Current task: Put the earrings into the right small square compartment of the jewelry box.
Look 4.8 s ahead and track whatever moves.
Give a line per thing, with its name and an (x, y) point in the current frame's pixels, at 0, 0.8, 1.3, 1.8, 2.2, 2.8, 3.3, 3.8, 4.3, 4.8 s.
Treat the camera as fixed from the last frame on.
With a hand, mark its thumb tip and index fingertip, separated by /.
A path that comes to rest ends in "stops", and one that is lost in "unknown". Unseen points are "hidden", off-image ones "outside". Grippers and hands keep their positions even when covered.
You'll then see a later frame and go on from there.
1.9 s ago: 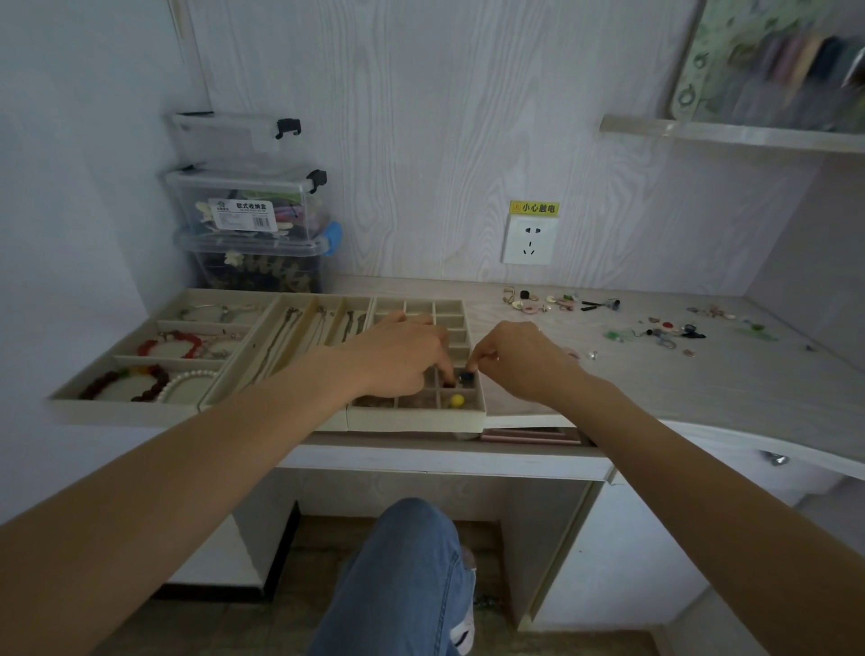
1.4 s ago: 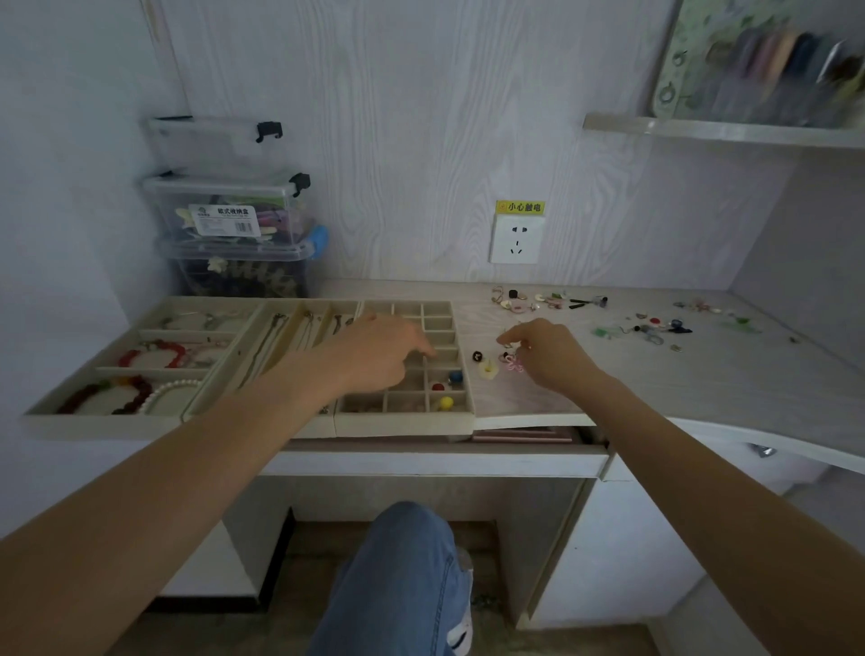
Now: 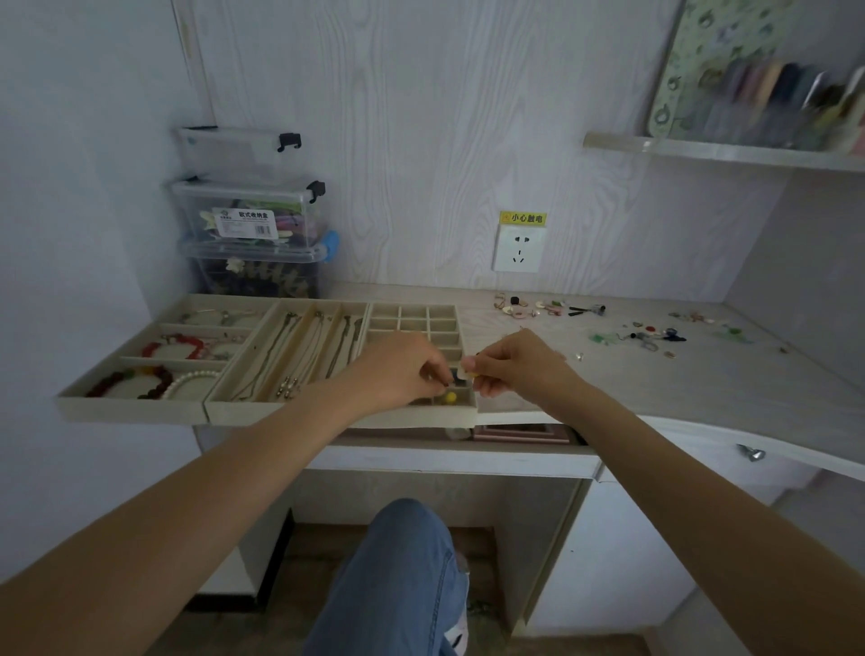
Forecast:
yellow ball earring with pale ring: (465, 372) (467, 382) (459, 392) (449, 393) (451, 395) (445, 392) (442, 391) (440, 392) (444, 390) (452, 388)
right hand: (460, 362)/(466, 380) (463, 370)/(463, 374) (451, 376)/(467, 376) (439, 390)/(462, 389) (456, 388)/(455, 392) (456, 378)/(445, 377) (460, 379)/(453, 380) (452, 376)/(453, 378) (462, 385)/(460, 388) (465, 392)/(461, 389)

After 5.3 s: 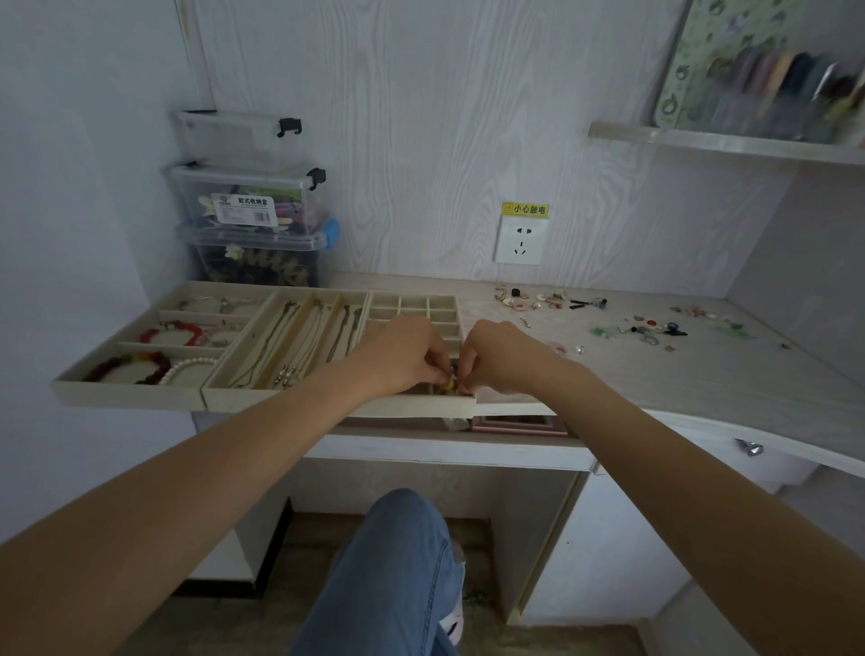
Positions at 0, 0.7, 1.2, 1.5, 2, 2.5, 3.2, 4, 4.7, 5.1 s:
pink hoop earring with cream heart: hidden hidden hidden hidden (555, 349) (556, 348) (455, 292) (414, 355) (415, 369) (414, 366)
left hand: (452, 373)/(454, 372) (450, 377)/(455, 374) (450, 381)/(455, 375) (448, 364)/(457, 360) (513, 323)/(526, 320) (571, 342)/(554, 342) (462, 294)/(448, 287) (411, 361)/(413, 353) (392, 354)/(417, 362) (384, 358)/(416, 363)
right hand: (460, 385)/(459, 376) (457, 384)/(456, 380) (457, 381)/(454, 381) (477, 351)/(479, 356) (594, 329)/(570, 324) (558, 349)/(559, 337) (468, 298)/(461, 296) (419, 350)/(416, 346) (418, 358)/(419, 358) (422, 357)/(419, 358)

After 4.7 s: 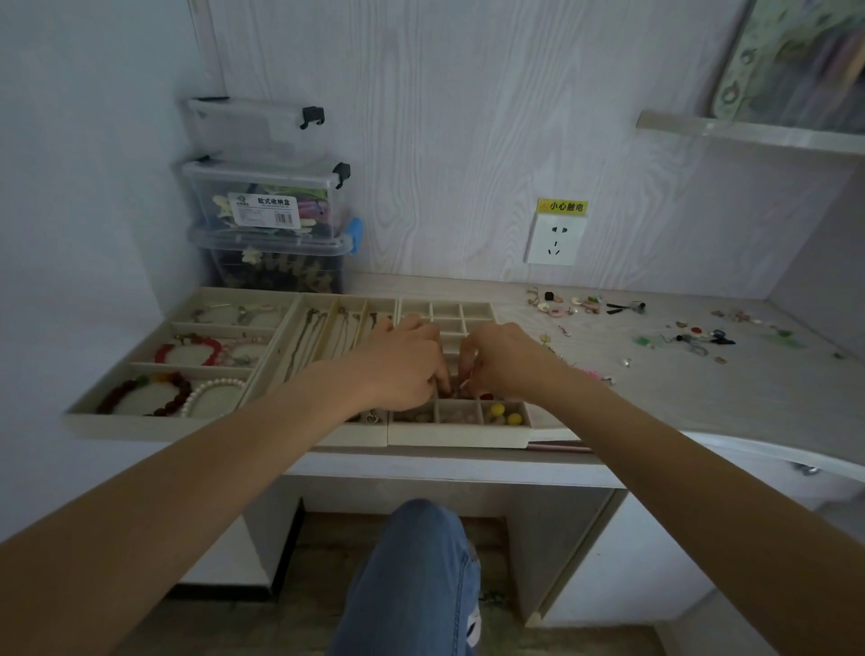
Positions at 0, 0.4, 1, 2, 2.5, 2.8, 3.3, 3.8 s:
left hand: (436, 375)/(460, 381) (426, 378)/(459, 383) (422, 374)/(460, 382) (420, 374)/(457, 380) (422, 374)/(459, 382) (423, 375)/(459, 382) (413, 362)/(461, 378) (486, 303)/(508, 315)
right hand: (463, 379)/(462, 377) (466, 376)/(461, 376) (468, 371)/(461, 373) (457, 381)/(468, 377) (477, 379)/(472, 372) (476, 376)/(469, 372) (470, 368)/(465, 370) (562, 309)/(553, 304)

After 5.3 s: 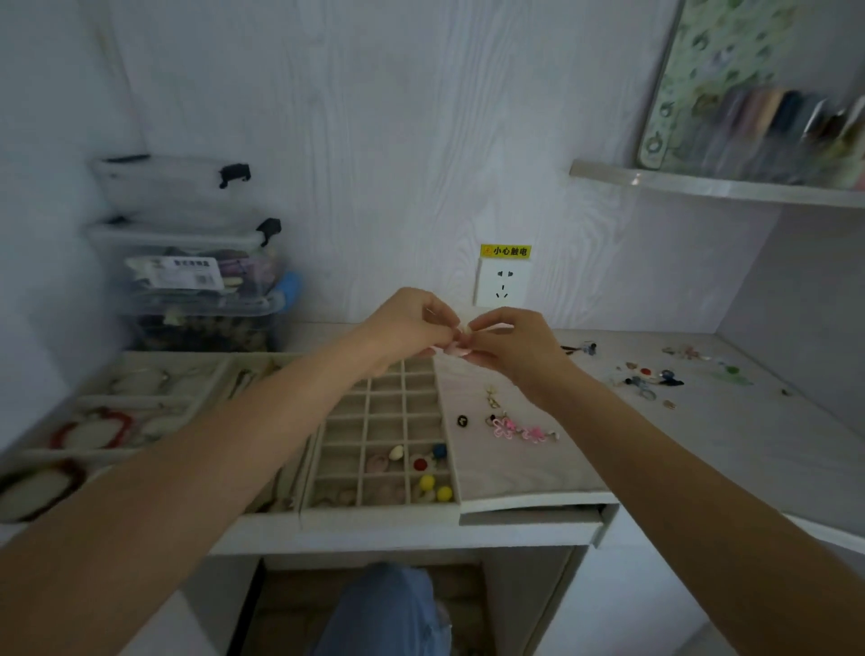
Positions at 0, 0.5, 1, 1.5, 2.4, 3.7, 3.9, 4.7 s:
pink hoop earring with cream heart: (458, 344) (385, 398) (385, 456) (380, 464) stops
left hand: (461, 339)/(460, 324) (389, 400)/(392, 382) (379, 451)/(376, 439) (382, 448)/(378, 440) (381, 436)/(378, 432) (349, 449)/(379, 461) (351, 449)/(378, 460) (340, 445)/(384, 458)
right hand: (457, 340)/(463, 330) (393, 390)/(395, 378) (391, 451)/(388, 438) (391, 465)/(392, 450) (398, 456)/(387, 447) (402, 456)/(384, 454) (400, 454)/(385, 454) (390, 460)/(387, 449)

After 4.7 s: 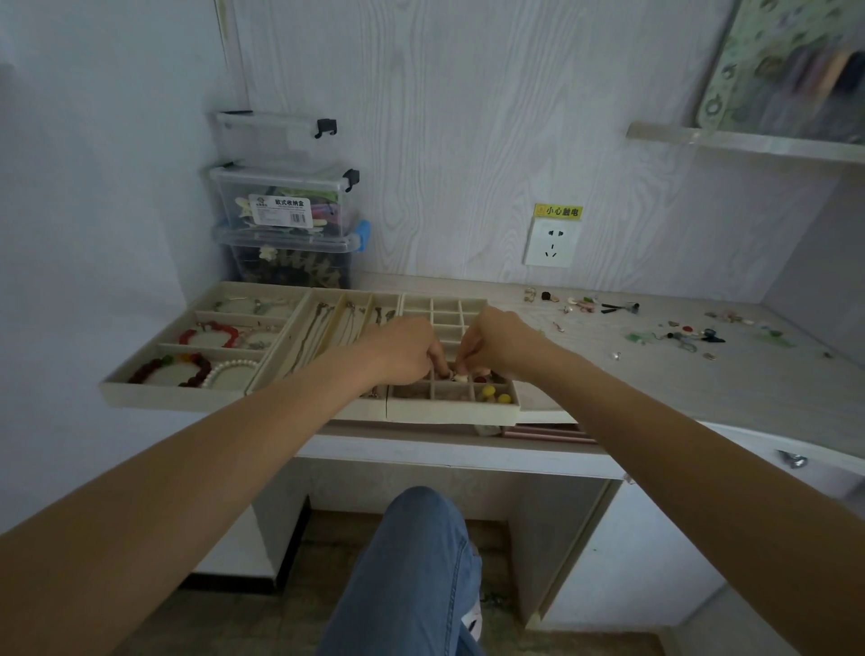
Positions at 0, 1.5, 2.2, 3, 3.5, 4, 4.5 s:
pink hoop earring with cream heart: hidden hidden (583, 298) (579, 269) (542, 254) (433, 311) (411, 351)
left hand: (417, 356)/(452, 371) (438, 336)/(463, 338) (550, 296)/(556, 287) (572, 268)/(584, 256) (545, 261)/(545, 245) (434, 304)/(443, 302) (416, 356)/(419, 341)
right hand: (459, 370)/(455, 364) (490, 343)/(480, 343) (593, 300)/(597, 278) (589, 261)/(588, 264) (544, 253)/(548, 244) (438, 310)/(437, 306) (420, 355)/(415, 344)

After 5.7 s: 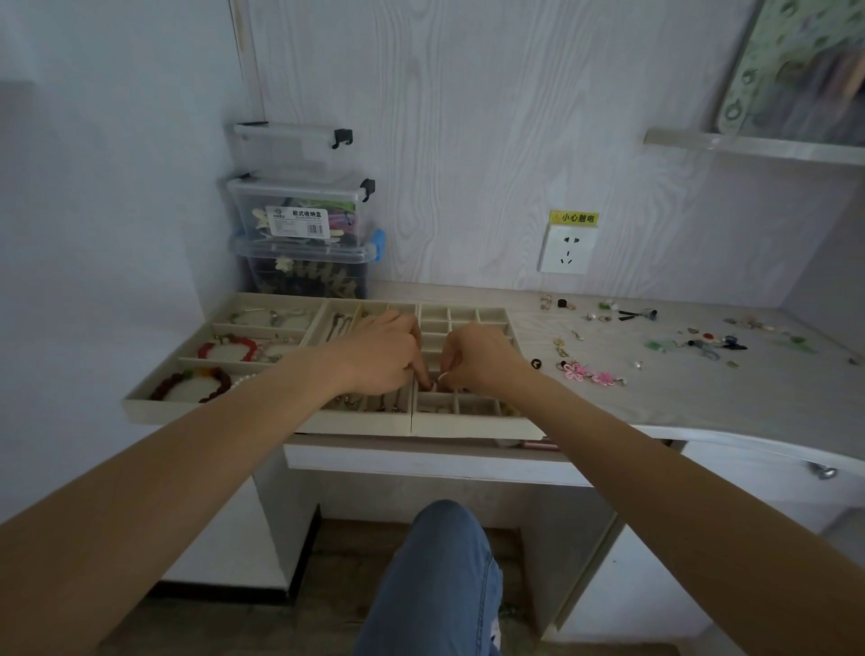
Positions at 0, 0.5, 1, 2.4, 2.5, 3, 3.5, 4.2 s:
left hand: (412, 366)/(439, 379) (403, 361)/(439, 375) (403, 362)/(441, 377) (433, 363)/(425, 370) (432, 366)/(426, 374) (427, 363)/(441, 373) (456, 341)/(475, 343) (660, 322)/(666, 334)
right hand: (442, 376)/(444, 370) (439, 374)/(437, 362) (439, 371)/(441, 367) (453, 367)/(447, 370) (452, 367)/(446, 369) (453, 366)/(447, 368) (516, 337)/(512, 348) (712, 350)/(711, 333)

